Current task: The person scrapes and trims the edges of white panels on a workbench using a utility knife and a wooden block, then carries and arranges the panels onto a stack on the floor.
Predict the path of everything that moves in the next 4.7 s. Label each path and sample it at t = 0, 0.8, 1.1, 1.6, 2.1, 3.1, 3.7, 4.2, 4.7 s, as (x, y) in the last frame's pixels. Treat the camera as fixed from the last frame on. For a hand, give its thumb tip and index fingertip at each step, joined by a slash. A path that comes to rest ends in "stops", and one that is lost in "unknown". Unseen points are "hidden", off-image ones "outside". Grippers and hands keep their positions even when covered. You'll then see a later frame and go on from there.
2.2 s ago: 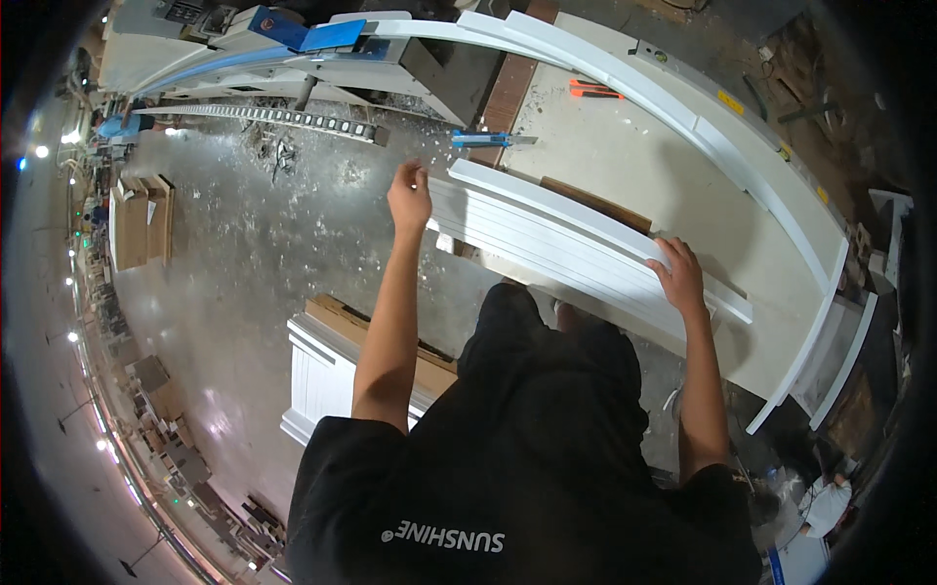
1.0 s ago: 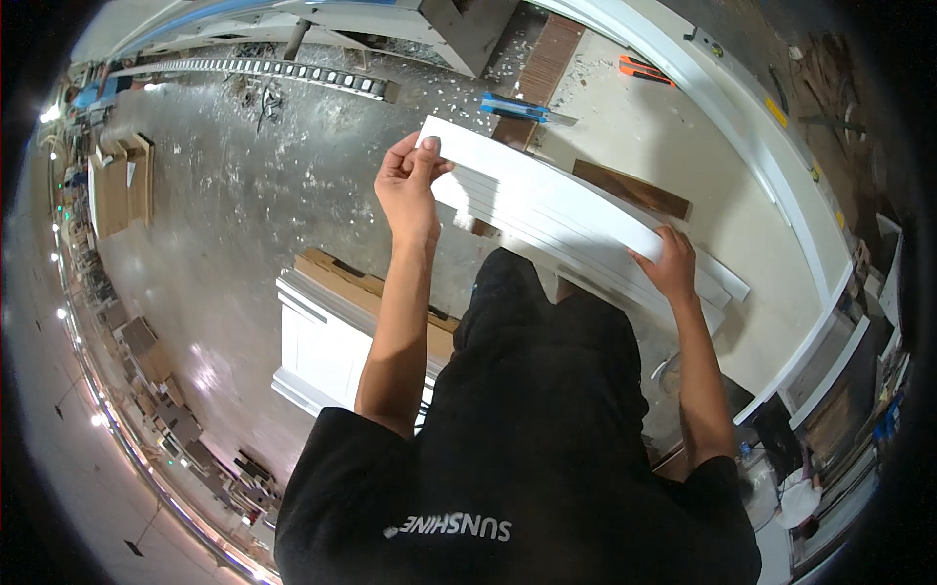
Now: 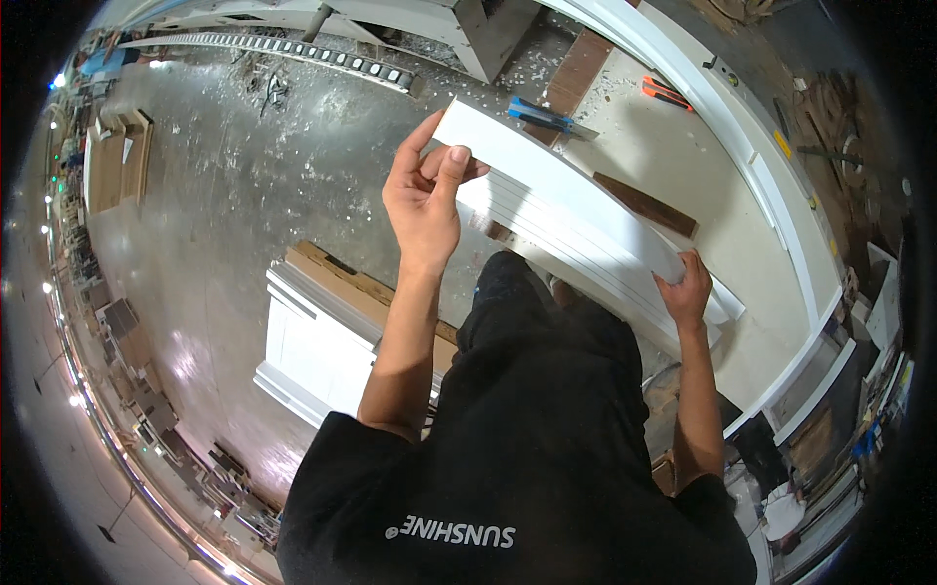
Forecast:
small bundle of white panels: (568, 187) (609, 224) (601, 227) stops
bundle of uneven white strips: (717, 95) (717, 95) (717, 95) (706, 142) (647, 78) (658, 139) (662, 168) (659, 169) (672, 174)
long white strip: hidden hidden hidden (541, 1) (541, 1) (541, 1) (541, 1) (581, 25) (610, 110)
left hand: (462, 148)/(442, 116) (459, 122)/(461, 111) (457, 139)/(450, 123) (436, 170)/(423, 151) (465, 186)/(452, 166) (650, 138)/(652, 89) (632, 96)/(627, 56) (565, 30)/(580, 6) (672, 155)/(681, 145)
right hand: (656, 270)/(679, 258) (625, 247)/(642, 223) (700, 222)/(723, 202) (758, 210)/(772, 194) (662, 93)/(677, 69) (680, 180)/(689, 149) (685, 205)/(701, 173) (686, 209)/(705, 179) (688, 207)/(717, 180)

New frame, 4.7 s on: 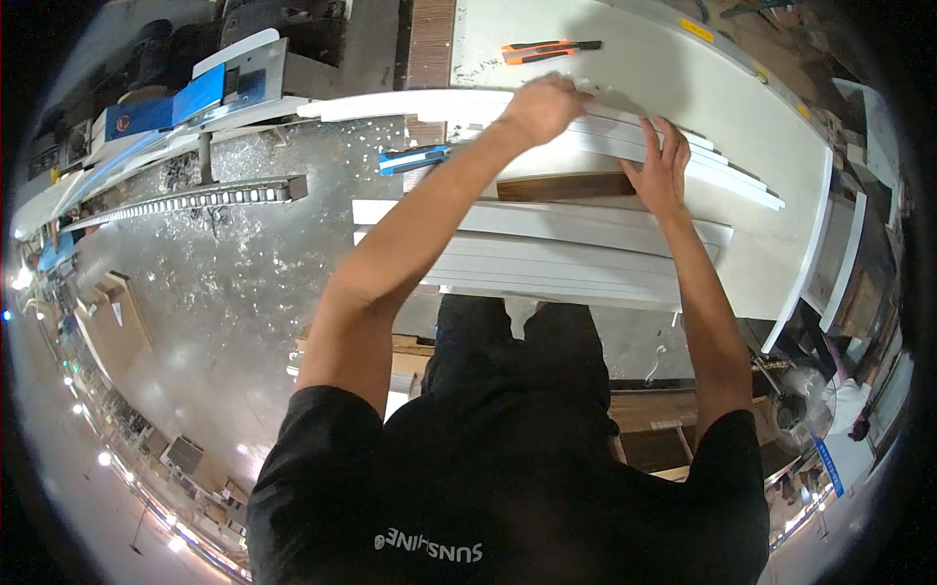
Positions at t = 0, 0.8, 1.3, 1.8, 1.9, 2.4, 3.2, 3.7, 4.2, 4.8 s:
blue utility knife: (416, 158) (416, 158) (416, 158) (416, 158) (416, 158) (416, 158) (416, 158) (416, 158) (416, 158) (446, 156)
small bundle of white panels: (542, 224) (542, 224) (542, 224) (542, 224) (542, 224) (542, 224) (542, 224) (527, 206) (535, 207) (644, 121)
bundle of uneven white strips: (593, 133) (564, 126) (591, 137) (584, 133) (566, 125) (541, 123) (525, 132) stops
long white strip: (490, 104) (527, 108) (593, 117) (595, 117) (580, 109) (559, 106) (572, 104) stops
left hand: (580, 117)/(586, 98) (386, 115)/(350, 101) (435, 128)/(423, 91) (445, 130)/(431, 91) (420, 124)/(405, 88) (399, 131)/(382, 100) (365, 233)/(365, 221) (374, 207)/(380, 210) (349, 206)/(362, 195) (443, 167)/(436, 146)
right hand: (626, 159)/(644, 117) (673, 173)/(688, 121) (661, 170)/(669, 116) (645, 166)/(648, 121) (635, 163)/(638, 118) (596, 153)/(599, 99) (510, 283)/(514, 210) (485, 231)/(494, 190) (496, 224)/(502, 183) (618, 233)/(667, 172)

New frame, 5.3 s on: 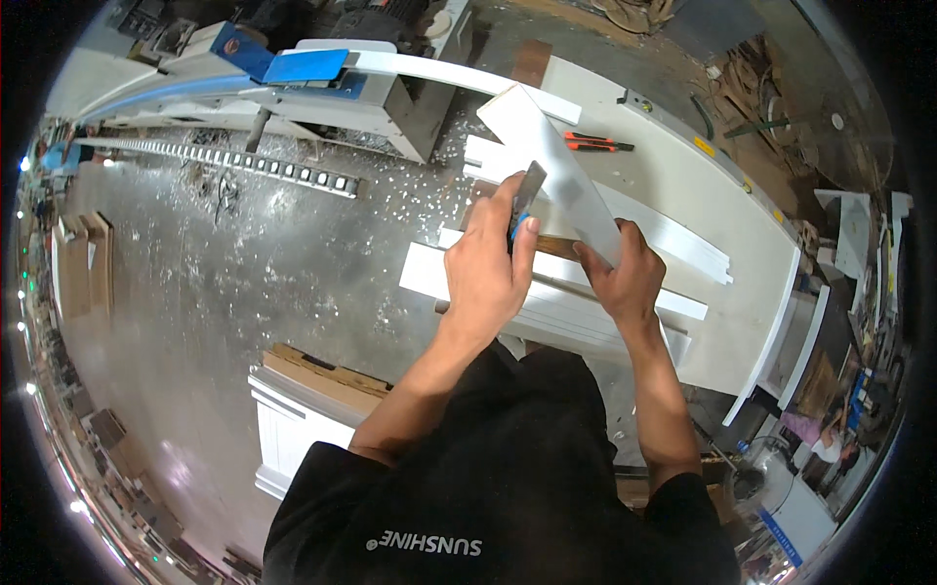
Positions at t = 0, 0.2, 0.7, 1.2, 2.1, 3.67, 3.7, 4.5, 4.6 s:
blue utility knife: (523, 205) (508, 207) (447, 193) (363, 192) (419, 207) (496, 218) stops
small bundle of white panels: (583, 202) (568, 207) (560, 230) (554, 254) (552, 293) (579, 307) stops
narrow white panel: (571, 272) (571, 272) (571, 272) (571, 272) (571, 272) (571, 272) (571, 272) (592, 295) (594, 295)
left hand: (527, 220)/(507, 180) (515, 223)/(498, 183) (462, 206)/(441, 180) (381, 191)/(384, 175) (438, 211)/(418, 203) (447, 257)/(445, 235) (433, 249)/(427, 227) (402, 249)/(395, 226) (404, 250)/(397, 229)
right hand: (577, 246)/(611, 228) (566, 252)/(601, 224) (560, 268)/(593, 246) (552, 285)/(581, 257) (524, 288)/(532, 272) (670, 327)/(699, 319) (686, 333)/(710, 330) (674, 332)/(683, 328) (676, 332)/(690, 329)

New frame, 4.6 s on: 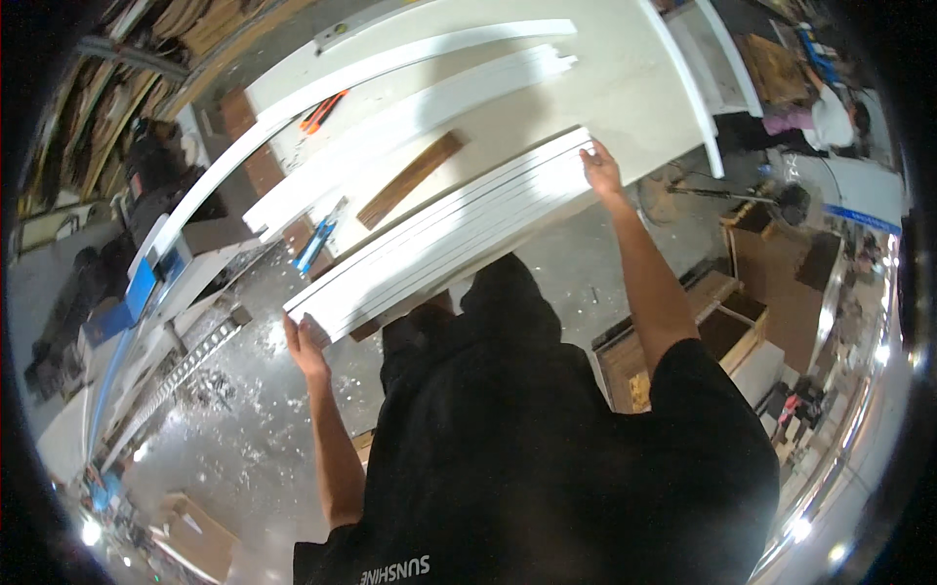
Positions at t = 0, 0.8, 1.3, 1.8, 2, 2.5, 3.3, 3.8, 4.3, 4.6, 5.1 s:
stack of long white panels: (451, 238) (440, 235) (439, 230) (420, 217) (432, 246) (373, 448) (380, 490) (369, 520) (367, 532) (383, 540) (391, 548)
left hand: (304, 319)/(291, 308) (296, 334)/(299, 311) (365, 367)/(368, 356) (468, 368)/(457, 360) (461, 368)/(439, 365) (407, 473)/(384, 451) (389, 531)/(381, 516) (389, 551)/(384, 541) (384, 556)/(380, 550) (395, 565)/(393, 554) (404, 573)/(404, 561)
right hand: (578, 149)/(592, 133) (467, 257)/(426, 203) (472, 245)/(430, 199) (471, 242)/(422, 190) (484, 273)/(426, 244) (429, 479)/(393, 465) (279, 475)/(274, 456) (271, 536)/(276, 521) (294, 567)/(300, 556) (327, 579)/(332, 567) outside/(365, 578)

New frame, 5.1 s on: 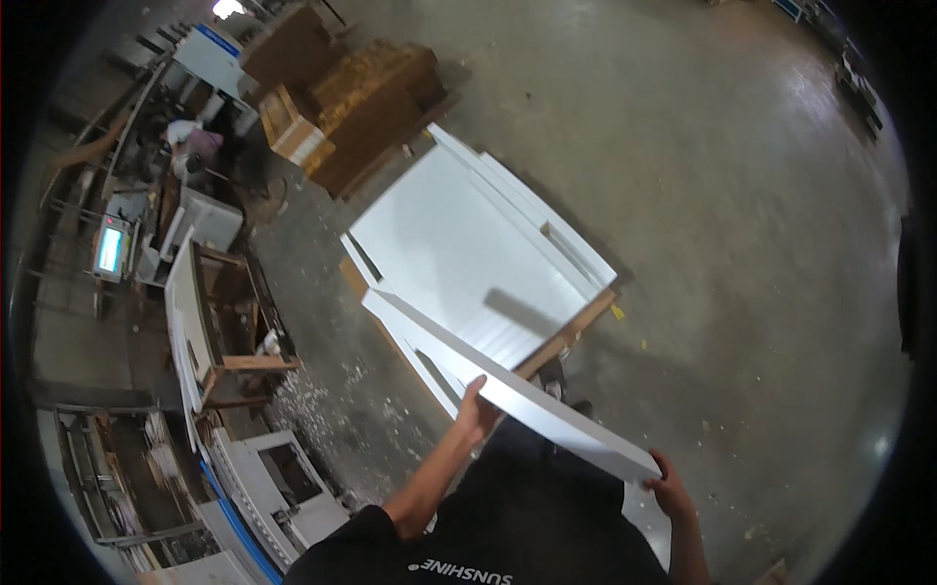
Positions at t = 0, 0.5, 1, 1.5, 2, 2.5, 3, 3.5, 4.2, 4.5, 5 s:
stack of long white panels: (505, 390) (529, 313) (516, 275) (521, 274) (520, 268) (527, 251) (540, 259) stops
left hand: (480, 375)/(495, 371) (496, 289)/(510, 292) (497, 243)/(507, 252) (478, 220)/(460, 213) (470, 215)/(454, 197) (469, 191)/(455, 180) (478, 188)/(472, 191) (471, 188)/(476, 195) (533, 250)/(539, 257) (566, 282)/(574, 291) (561, 292)/(565, 299)
right hand: (644, 483)/(648, 452) (628, 389)/(638, 372) (577, 345)/(587, 338) (590, 350)/(595, 345) (584, 353)/(588, 352) (596, 332)/(598, 333) (598, 322)/(598, 323) (592, 311)/(594, 314) (588, 298)/(599, 307) (589, 300)/(596, 303) (593, 307)/(601, 304)

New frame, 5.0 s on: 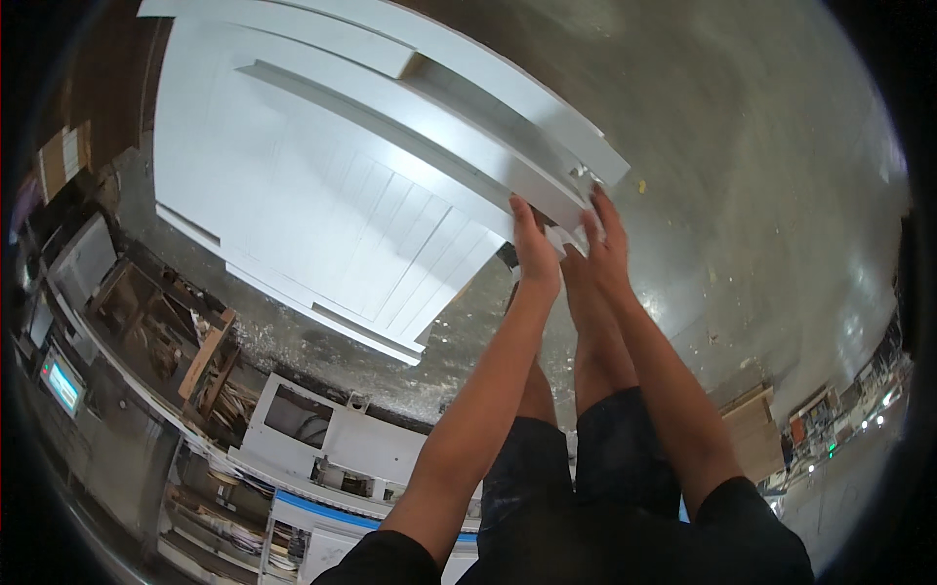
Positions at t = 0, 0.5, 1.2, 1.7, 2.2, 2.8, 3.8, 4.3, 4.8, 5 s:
stack of long white panels: (432, 129) (405, 142) (404, 116) (434, 40) (433, 47) (403, 60) (425, 154) (414, 143) (369, 143) (393, 136)
left hand: (501, 202)/(512, 188) (406, 129)/(368, 156) (383, 79)/(328, 115) (406, 4)/(356, 36) (399, 13)/(385, 43) (360, 47)/(313, 88) (411, 135)/(369, 157) (396, 122)/(362, 146) (428, 171)/(439, 181) (429, 173)/(444, 175)
right hand: (575, 218)/(589, 195) (541, 261)/(551, 228) (588, 265)/(605, 225) (599, 177)/(611, 135) (594, 181)/(608, 142) (601, 213)/(615, 170) (549, 257)/(571, 233) (548, 263)/(565, 223) (550, 267)/(554, 242) (551, 277)/(559, 250)

